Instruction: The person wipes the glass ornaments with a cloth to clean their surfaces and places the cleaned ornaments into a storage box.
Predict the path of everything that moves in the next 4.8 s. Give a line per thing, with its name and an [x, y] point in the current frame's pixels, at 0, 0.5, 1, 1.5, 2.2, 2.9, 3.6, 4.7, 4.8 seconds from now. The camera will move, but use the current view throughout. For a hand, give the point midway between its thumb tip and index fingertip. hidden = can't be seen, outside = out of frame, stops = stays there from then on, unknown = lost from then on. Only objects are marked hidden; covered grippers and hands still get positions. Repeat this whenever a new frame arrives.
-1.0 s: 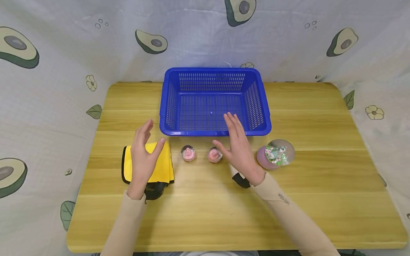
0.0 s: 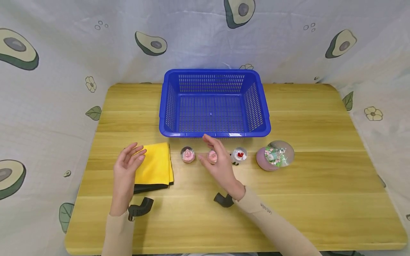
yellow and black cloth: [150, 166] [150, 166] [150, 166] [150, 166] [147, 167] [147, 168] [158, 168] [180, 160] [181, 161]
small glass globe with pink base: [188, 154] [188, 154] [188, 154] [188, 154] [186, 156] [183, 158] [188, 154] [195, 158] [198, 158]
left hand: [145, 150] [154, 159] [163, 164] [164, 165] [166, 166] [166, 167] [160, 163] [183, 157] [189, 160]
right hand: [209, 147] [201, 155] [196, 156] [195, 155] [193, 157] [189, 160] [194, 156] [203, 158] [205, 158]

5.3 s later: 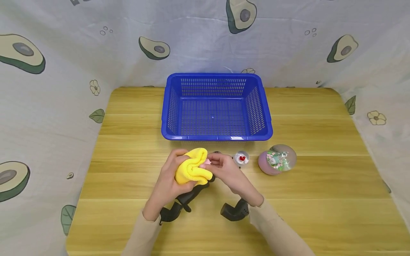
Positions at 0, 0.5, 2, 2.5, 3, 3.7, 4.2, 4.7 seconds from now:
left hand: [201, 171] [199, 165] [200, 168] [202, 176] [199, 170] [190, 161] [194, 167] [200, 178]
right hand: [208, 164] [210, 163] [213, 167] [216, 160] [211, 161] [206, 173] [209, 173] [214, 169]

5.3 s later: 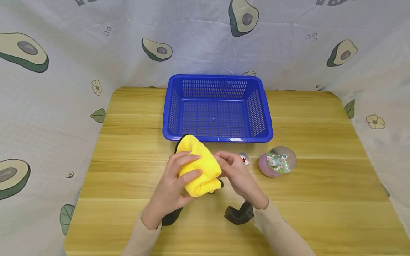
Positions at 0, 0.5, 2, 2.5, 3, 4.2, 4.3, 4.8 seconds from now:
yellow and black cloth: [198, 166] [191, 169] [199, 167] [193, 167] [186, 166] [197, 171] [196, 171] [190, 171]
small glass globe with pink base: [208, 165] [207, 163] [214, 159] [208, 158] [217, 155] [214, 164] [213, 165] [209, 170]
left hand: [211, 183] [200, 172] [209, 179] [200, 171] [193, 170] [207, 176] [206, 174] [197, 165]
right hand: [217, 162] [213, 164] [218, 158] [215, 157] [225, 151] [217, 161] [216, 161] [211, 175]

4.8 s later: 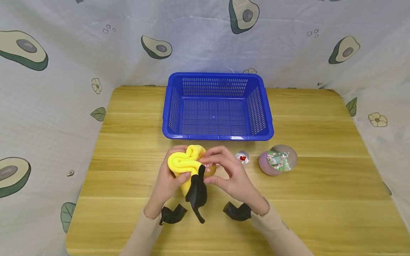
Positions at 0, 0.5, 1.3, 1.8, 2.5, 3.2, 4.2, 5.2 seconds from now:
yellow and black cloth: [189, 169] [189, 172] [199, 166] [192, 169] [186, 170] [200, 165] [188, 169] [190, 168]
small glass globe with pink base: [209, 169] [207, 173] [210, 167] [211, 164] [204, 172] hidden [206, 171] [208, 158]
left hand: [197, 163] [196, 165] [213, 179] [204, 171] [193, 164] [213, 177] [193, 163] [198, 172]
right hand: [210, 173] [211, 180] [217, 157] [214, 163] [209, 183] [218, 156] [208, 175] [212, 157]

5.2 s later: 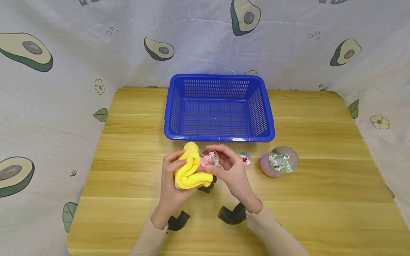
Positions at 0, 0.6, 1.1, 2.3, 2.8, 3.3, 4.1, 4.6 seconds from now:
yellow and black cloth: [192, 169] [173, 168] [169, 173] [166, 175] stops
small glass globe with pink base: [209, 159] [203, 139] [196, 119] [191, 100] [190, 104] [189, 108] stops
left hand: [200, 173] [178, 169] [172, 172] [171, 176] stops
right hand: [213, 158] [210, 135] [201, 114] [196, 93] [194, 98] [194, 104] [194, 103] [195, 78]

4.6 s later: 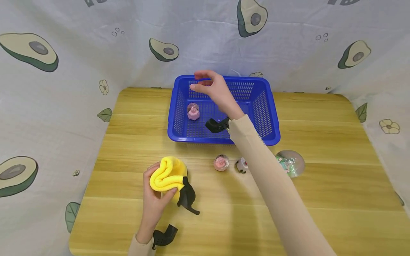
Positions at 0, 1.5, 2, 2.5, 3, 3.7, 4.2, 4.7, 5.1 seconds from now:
yellow and black cloth: [170, 178] [174, 177] [175, 178] [176, 179] [178, 177] [191, 174] [205, 175] [202, 176] [197, 176]
small glass globe with pink base: [222, 163] [222, 163] [223, 163] [223, 163] [222, 163] [219, 169] [222, 173] [221, 174] [215, 174]
left hand: [175, 179] [179, 177] [181, 179] [182, 179] [183, 177] [199, 175] [216, 180] [212, 182] [208, 175]
right hand: [200, 79] [238, 163] [230, 162] [228, 163] [226, 163] [225, 169] [220, 174] stops

